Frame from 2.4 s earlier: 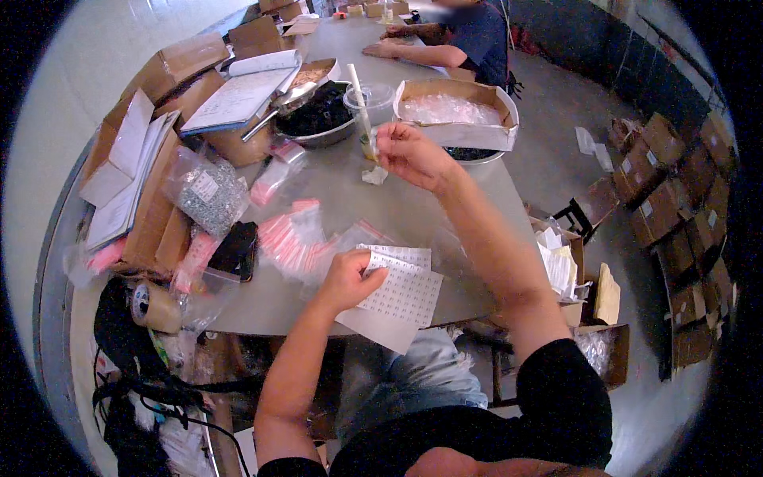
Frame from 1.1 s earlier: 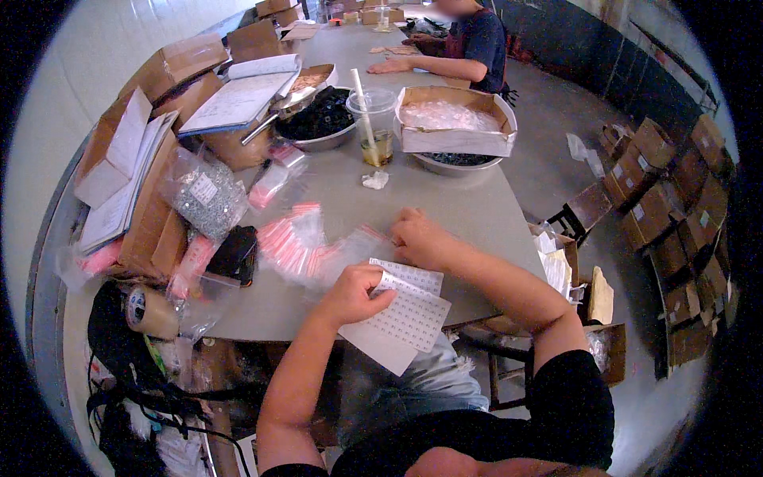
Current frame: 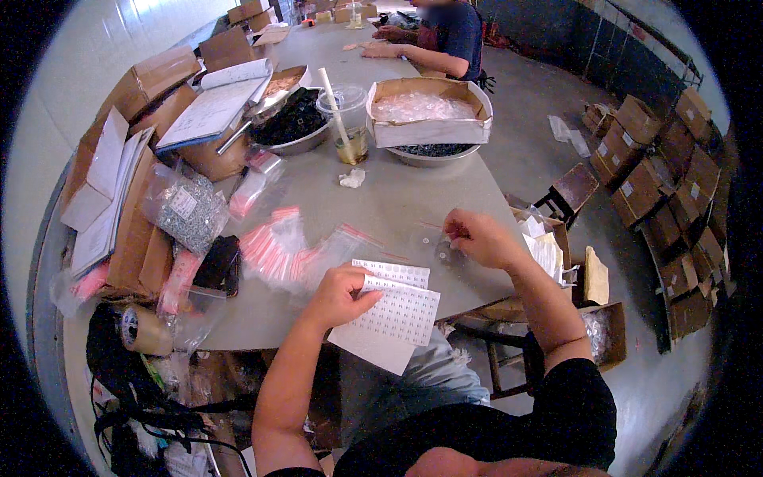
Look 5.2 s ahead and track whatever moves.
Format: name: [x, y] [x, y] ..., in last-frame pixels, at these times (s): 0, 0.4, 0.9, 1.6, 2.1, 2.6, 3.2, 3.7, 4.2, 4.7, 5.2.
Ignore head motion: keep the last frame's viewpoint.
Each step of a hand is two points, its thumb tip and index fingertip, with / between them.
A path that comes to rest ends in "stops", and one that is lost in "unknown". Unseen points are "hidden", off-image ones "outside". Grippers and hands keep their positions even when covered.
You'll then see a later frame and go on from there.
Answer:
white sticker sheets: [391, 315] [390, 316] [387, 321] [386, 321] [391, 318] [390, 318] [394, 320] [406, 327] [390, 339] [399, 344] [398, 344]
pile of clear zip bags: [336, 250] [336, 250] [336, 250] [336, 250] [336, 250] [336, 250] [330, 258] [330, 266] stops
bunch of small labeled zip bags: [434, 247] [436, 247] [444, 242] [445, 242] [446, 241] [442, 232] hidden hidden hidden hidden hidden
left hand: [379, 293]/[377, 287] [378, 297]/[377, 291] [376, 303]/[377, 296] [377, 304]/[377, 296] [380, 298]/[383, 290] [380, 300]/[383, 290] [384, 310]/[376, 307] [396, 342]/[398, 338] [378, 339]/[370, 336] [385, 335]/[379, 325] [383, 335]/[378, 326]
right hand: [458, 243]/[452, 232] [462, 243]/[459, 226] [436, 224]/[434, 214] [405, 268]/[404, 255] [431, 221]/[430, 206] [440, 218]/[442, 212] [370, 266]/[349, 244] [362, 278]/[344, 253] [396, 262]/[380, 245] [368, 310]/[365, 300] [368, 305]/[363, 297]

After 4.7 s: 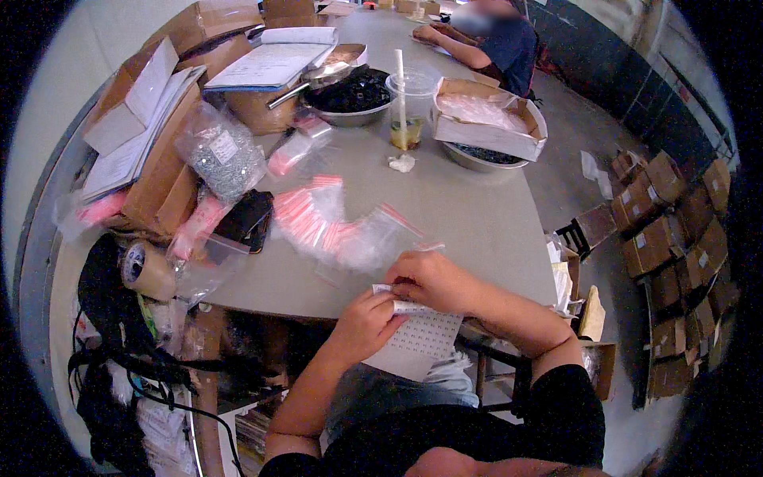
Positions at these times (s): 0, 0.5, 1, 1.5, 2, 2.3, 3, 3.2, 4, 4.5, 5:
white sticker sheets: [416, 334] [416, 334] [414, 330] [415, 331] [415, 329] [414, 330] [415, 329] [414, 330] [415, 329] [434, 328] [433, 329]
bunch of small labeled zip bags: hidden hidden hidden hidden hidden hidden hidden hidden [454, 251] [450, 265] [450, 266]
left hand: [403, 322]/[399, 312] [402, 322]/[399, 312] [404, 322]/[396, 314] [405, 321]/[397, 313] [406, 320]/[398, 312] [406, 321]/[399, 311] [408, 319]/[401, 311] [407, 320]/[399, 310] [406, 317]/[400, 308] [426, 319]/[417, 312] [425, 308]/[415, 304]
right hand: [395, 294]/[394, 283] [395, 289]/[391, 280] [409, 287]/[408, 281] [435, 253]/[432, 243] [428, 251]/[425, 236] [422, 256]/[418, 245] [429, 252]/[430, 244] [421, 259]/[420, 251] [458, 249]/[451, 236] [457, 266]/[452, 249] [462, 269]/[457, 259]

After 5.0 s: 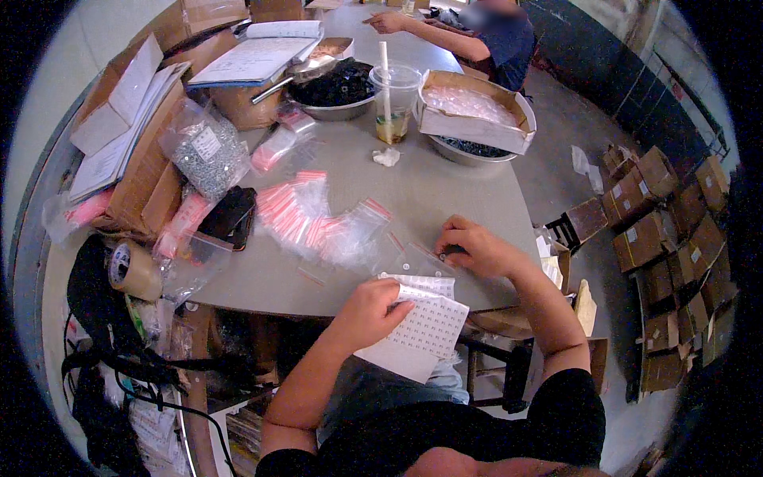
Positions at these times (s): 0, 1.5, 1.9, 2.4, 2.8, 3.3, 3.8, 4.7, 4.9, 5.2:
left hand: [411, 305]/[400, 301] [425, 316]/[413, 312] [410, 324]/[410, 308] [410, 316]/[403, 310] [416, 326]/[401, 321] stops
right hand: [448, 265]/[443, 255] [394, 254]/[391, 246] [421, 269]/[411, 258] [425, 311]/[428, 303] [449, 297]/[447, 289] [436, 264]/[432, 248] [417, 252]/[419, 245] [407, 239]/[415, 226] [404, 238]/[411, 228] [430, 254]/[434, 241]

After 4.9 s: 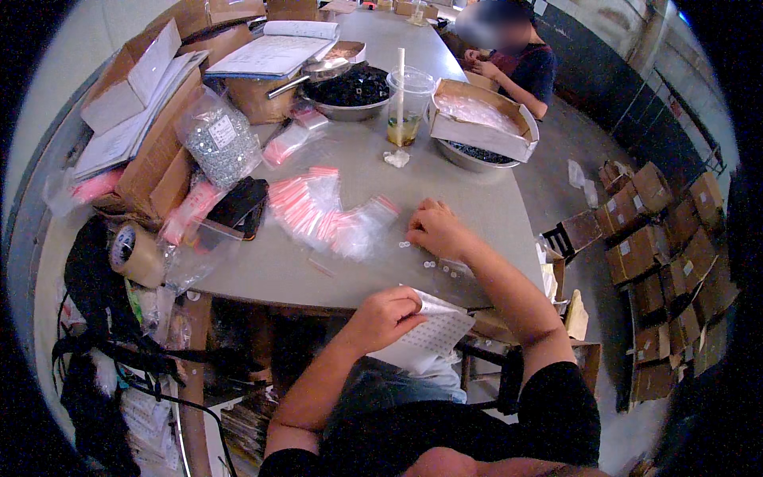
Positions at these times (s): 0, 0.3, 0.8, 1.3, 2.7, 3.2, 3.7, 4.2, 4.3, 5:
white sticker sheets: [429, 329] [429, 331] [429, 330] [430, 330] [418, 323] [410, 324] [408, 327] [416, 317] stops
bunch of small labeled zip bags: [442, 266] [438, 263] [435, 247] [454, 111] hidden hidden hidden hidden hidden hidden
small clear zip bag: hidden hidden hidden hidden [440, 241] [440, 241] [440, 241] [437, 239] [440, 241] [459, 154]
left hand: [427, 323]/[411, 316] [424, 321]/[412, 314] [421, 320]/[409, 315] [421, 320]/[409, 315] [408, 325]/[402, 316] [406, 311]/[400, 301] [407, 306]/[399, 299] [410, 305]/[397, 299] stops
right hand: [410, 237]/[416, 228] [435, 252]/[439, 241] [439, 232]/[447, 227] [452, 131]/[458, 116] [406, 283]/[407, 274] [411, 300]/[416, 286] [417, 298]/[419, 284] [444, 241]/[448, 234] [445, 239]/[451, 233] [475, 162]/[487, 161]

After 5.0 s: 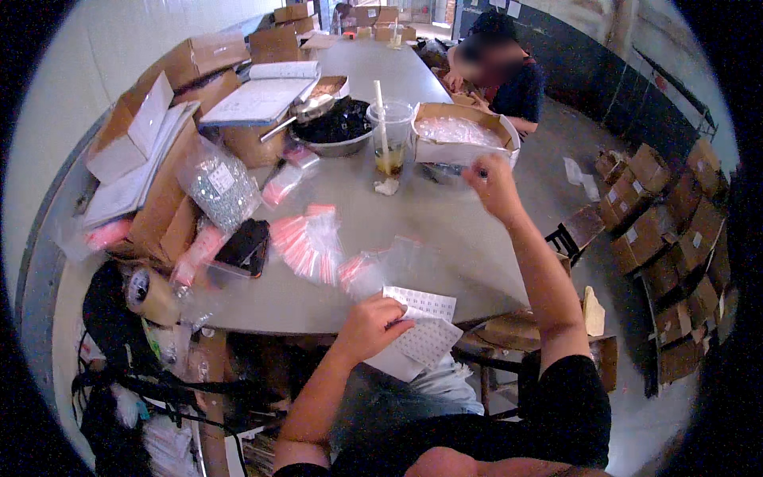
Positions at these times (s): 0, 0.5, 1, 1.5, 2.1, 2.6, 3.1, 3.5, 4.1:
white sticker sheets: [420, 332] [410, 320] [404, 328] [405, 337] stops
small clear zip bag: hidden hidden [427, 259] [427, 259] [427, 259] [427, 259] [424, 257] [433, 266] [455, 272]
small clear zip bag: hidden hidden [404, 250] [404, 250] [404, 250] [404, 250] [404, 250] [406, 250] [419, 240]
left hand: [409, 326]/[396, 320] [393, 312]/[374, 316] [394, 321]/[391, 310] [393, 322]/[391, 314] [396, 322]/[395, 315] [399, 320]/[396, 313] [404, 323]/[401, 315] stops
right hand: [465, 180]/[476, 177] [436, 274]/[437, 249] [432, 325]/[441, 319] [433, 331]/[441, 329] [441, 318]/[443, 307] [445, 321]/[446, 315] [426, 263]/[422, 248] [410, 256]/[407, 244] [419, 252]/[420, 241]

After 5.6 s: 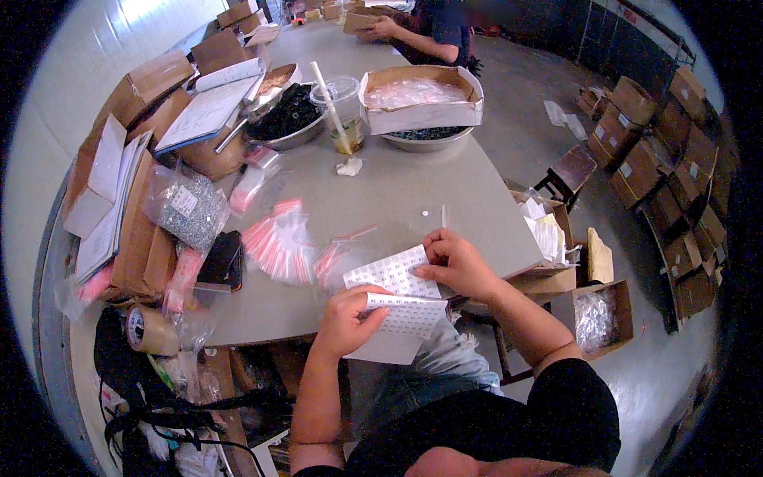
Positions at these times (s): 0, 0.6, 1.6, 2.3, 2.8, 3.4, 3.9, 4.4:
small clear zip bag: [430, 216] [430, 216] [430, 216] [430, 216] [430, 216] [427, 219] [436, 210] [443, 180]
left hand: [386, 310]/[386, 301] [382, 314]/[382, 304] [385, 334]/[383, 328] [393, 330]/[390, 323] stops
right hand: [419, 274]/[438, 269] [416, 283]/[424, 264] [421, 297]/[424, 290] [431, 299]/[428, 292] [422, 267]/[417, 250] [425, 237]/[420, 214] [444, 213]/[434, 178] [450, 204]/[440, 180]

